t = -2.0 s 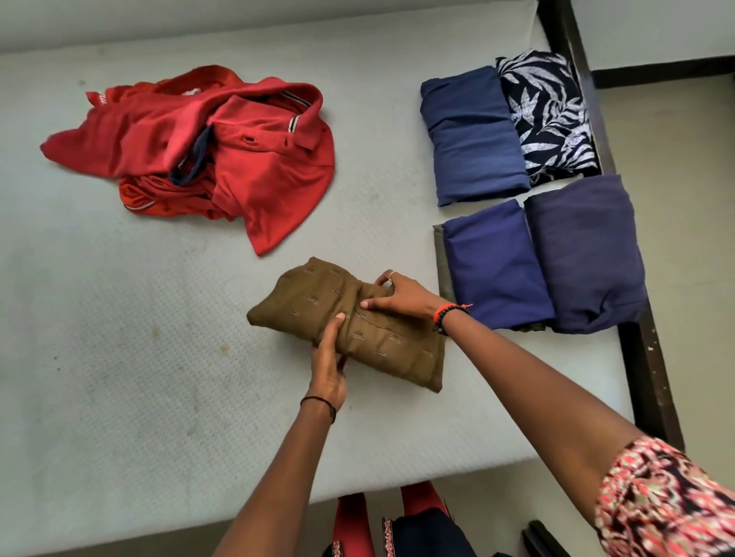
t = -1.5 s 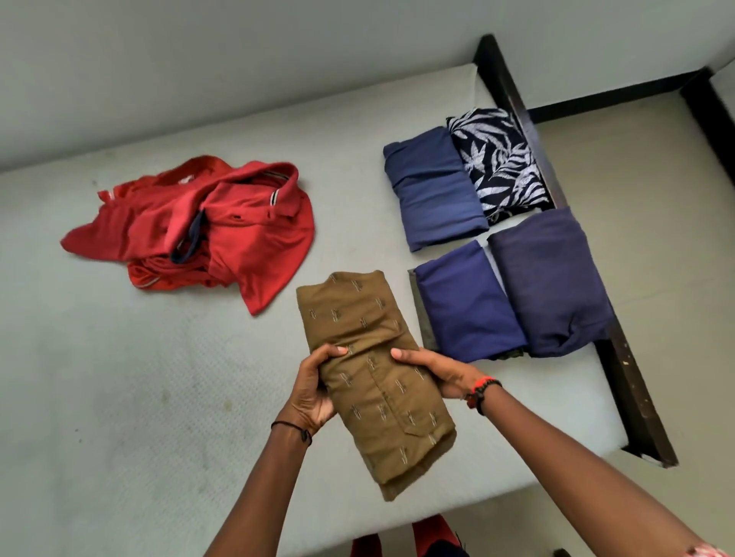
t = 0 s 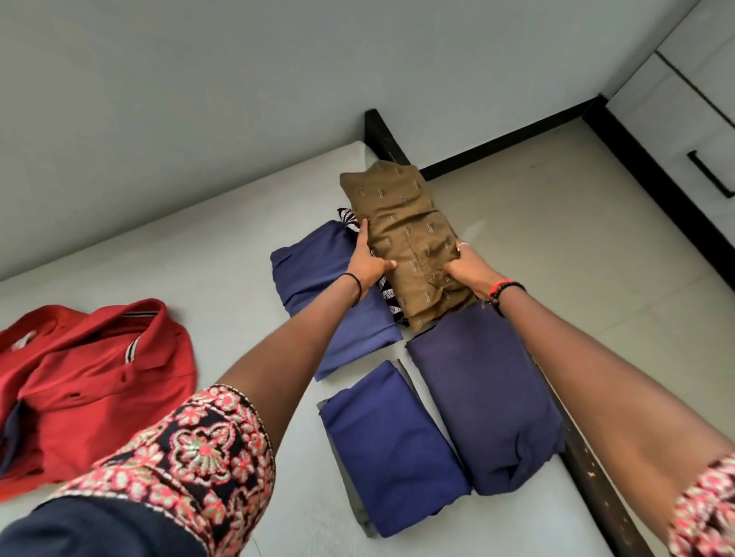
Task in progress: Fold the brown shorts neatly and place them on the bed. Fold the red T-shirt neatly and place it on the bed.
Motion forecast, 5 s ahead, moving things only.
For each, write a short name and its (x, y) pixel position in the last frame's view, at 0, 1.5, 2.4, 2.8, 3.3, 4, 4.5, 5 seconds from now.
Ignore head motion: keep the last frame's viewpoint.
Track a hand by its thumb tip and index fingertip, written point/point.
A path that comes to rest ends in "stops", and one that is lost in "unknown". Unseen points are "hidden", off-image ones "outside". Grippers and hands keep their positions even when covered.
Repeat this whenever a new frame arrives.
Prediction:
folded brown shorts: (408, 243) (391, 231) (391, 231) (391, 231) (391, 231) hidden hidden hidden
red polo T-shirt: (92, 385) (86, 385) outside hidden hidden hidden hidden hidden
left hand: (395, 265)/(365, 223) (11, 430)/outside outside unknown
right hand: (446, 271)/(437, 251) (110, 385)/(91, 358) outside unknown

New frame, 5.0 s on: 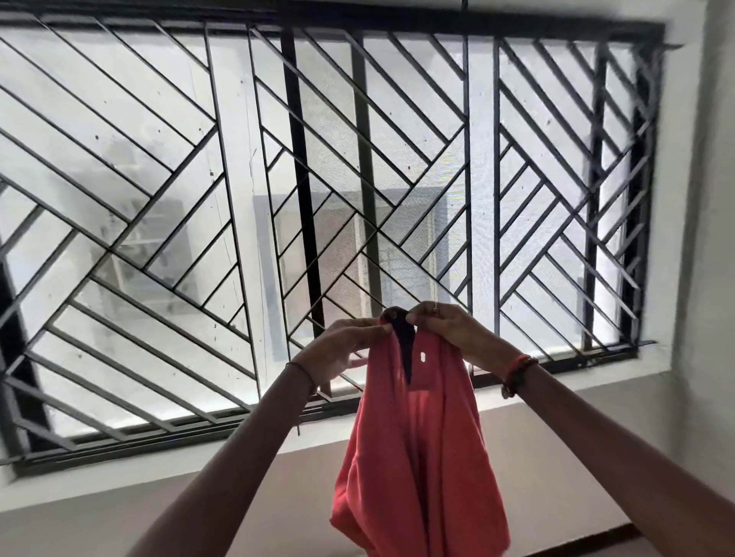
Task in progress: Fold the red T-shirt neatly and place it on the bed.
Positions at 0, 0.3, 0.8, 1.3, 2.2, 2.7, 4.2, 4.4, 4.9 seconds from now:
red polo T-shirt: (418, 454) (429, 464) (421, 467) (429, 464) (417, 453) (414, 451) (419, 457) (427, 464) (436, 460)
left hand: (392, 331)/(398, 330) (393, 328)/(397, 333) (373, 324)/(372, 325) (392, 318)/(391, 322) (412, 327)/(401, 313) (403, 324)/(392, 311) (403, 356)/(400, 357) (409, 361)/(406, 359) (411, 347)/(417, 356)
right hand: (406, 319)/(410, 321) (413, 329)/(416, 332) (434, 332)/(429, 337) (416, 324)/(409, 322) (419, 326)/(409, 318) (409, 324)/(402, 318) (406, 322)/(400, 324) (406, 323)/(404, 319) (410, 321)/(413, 313)

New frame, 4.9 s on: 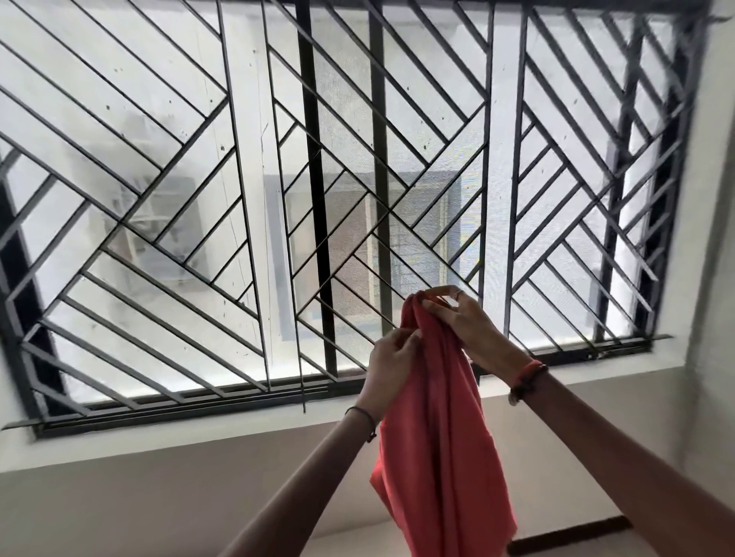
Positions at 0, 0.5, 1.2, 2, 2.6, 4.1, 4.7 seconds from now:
red polo T-shirt: (442, 442) (432, 447) (428, 453) (417, 463) (422, 460) (399, 486) (389, 488)
left hand: (421, 329)/(427, 338) (418, 342)/(417, 340) (405, 353)/(413, 357) (410, 360)/(418, 359) (409, 365)/(413, 371) (393, 376)/(388, 369) (399, 386)/(403, 362)
right hand: (421, 302)/(425, 294) (422, 315)/(424, 306) (415, 320)/(407, 313) (411, 336)/(404, 327) (407, 326)/(400, 316) (398, 372)/(405, 354) (401, 383)/(407, 363)

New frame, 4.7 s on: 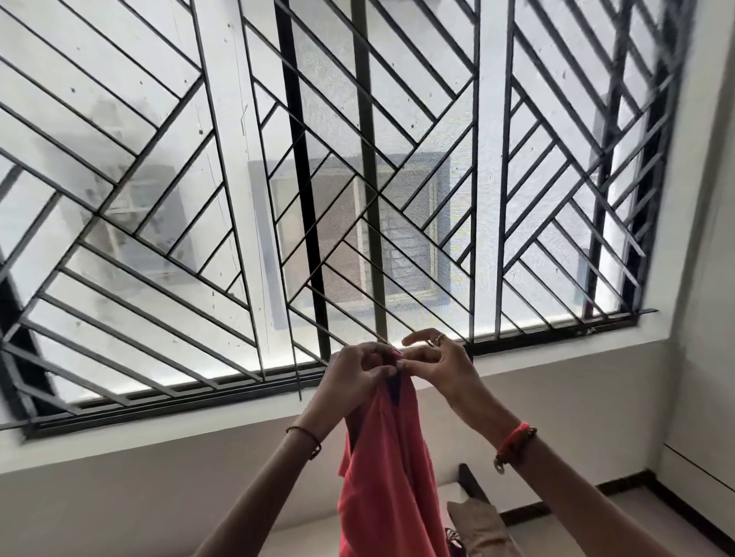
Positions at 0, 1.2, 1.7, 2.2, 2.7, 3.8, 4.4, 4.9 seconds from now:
red polo T-shirt: (388, 473) (418, 470) (430, 473) (435, 467) (432, 483) (407, 528) (410, 522) (401, 520)
left hand: (395, 371)/(397, 347) (420, 354)/(412, 351) (420, 357)/(431, 335) (421, 340)/(428, 335) (411, 330)/(424, 336) (399, 386)/(389, 359) (389, 382)/(382, 360) (381, 374)/(382, 356)
right hand: (396, 368)/(402, 348) (417, 349)/(425, 322) (428, 346)/(427, 309) (426, 336)/(439, 280) (422, 377)/(417, 331) (399, 379)/(401, 376) (398, 378)/(397, 378) (394, 373)/(393, 370)

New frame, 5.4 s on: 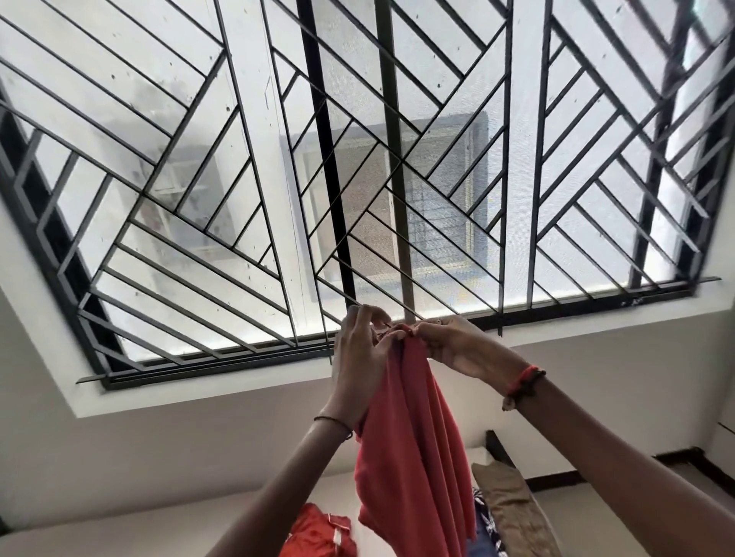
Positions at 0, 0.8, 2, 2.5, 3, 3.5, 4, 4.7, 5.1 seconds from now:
red polo T-shirt: (413, 457) (412, 460) (420, 450) (416, 444) (378, 424) (379, 424) (419, 437) (393, 441) (416, 448)
left hand: (398, 330)/(390, 322) (392, 339)/(393, 337) (372, 347)/(393, 352) (370, 327)/(379, 323) (363, 295)/(387, 303) (366, 307)/(371, 322) (373, 366)/(366, 352) (383, 328)/(388, 325) (384, 371)/(388, 370)
right hand: (410, 332)/(404, 336) (401, 338)/(399, 335) (420, 339)/(400, 330) (423, 338)/(412, 329) (411, 374)/(396, 338) (379, 324)/(385, 337) (396, 327)/(382, 328) (406, 331)/(402, 327) (399, 342)/(386, 332)

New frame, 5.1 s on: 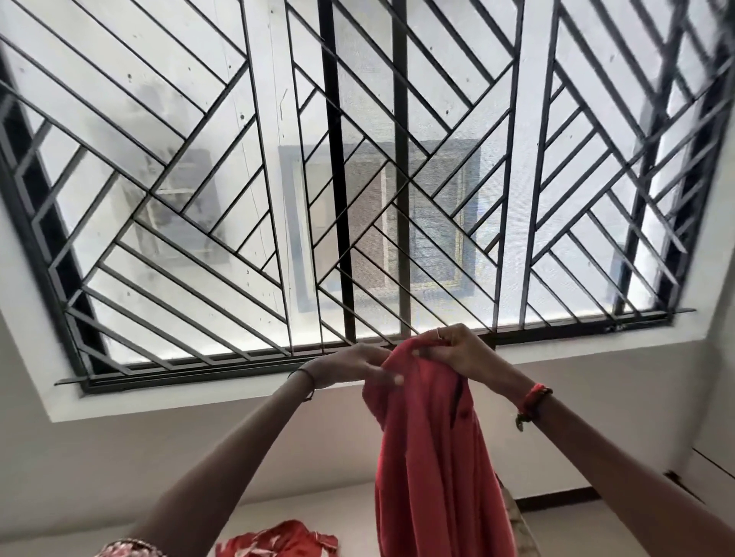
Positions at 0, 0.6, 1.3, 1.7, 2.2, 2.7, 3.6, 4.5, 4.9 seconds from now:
red polo T-shirt: (434, 459) (399, 463) (390, 489) (438, 495) (446, 478) (413, 445) (413, 439) (422, 445) (420, 449)
left hand: (402, 382)/(403, 382) (393, 339)/(406, 340) (344, 369)/(354, 374) (356, 398)/(369, 399) (385, 383)/(381, 388) (389, 310)/(382, 319) (376, 311)/(370, 308) (374, 317)/(363, 331) (412, 323)/(401, 328)
right hand: (417, 354)/(405, 343) (419, 380)/(413, 371) (400, 379)/(394, 381) (414, 341)/(408, 355) (437, 317)/(437, 329) (467, 294)/(467, 309) (482, 354)/(467, 344) (450, 321)/(458, 332) (414, 328)/(429, 334)

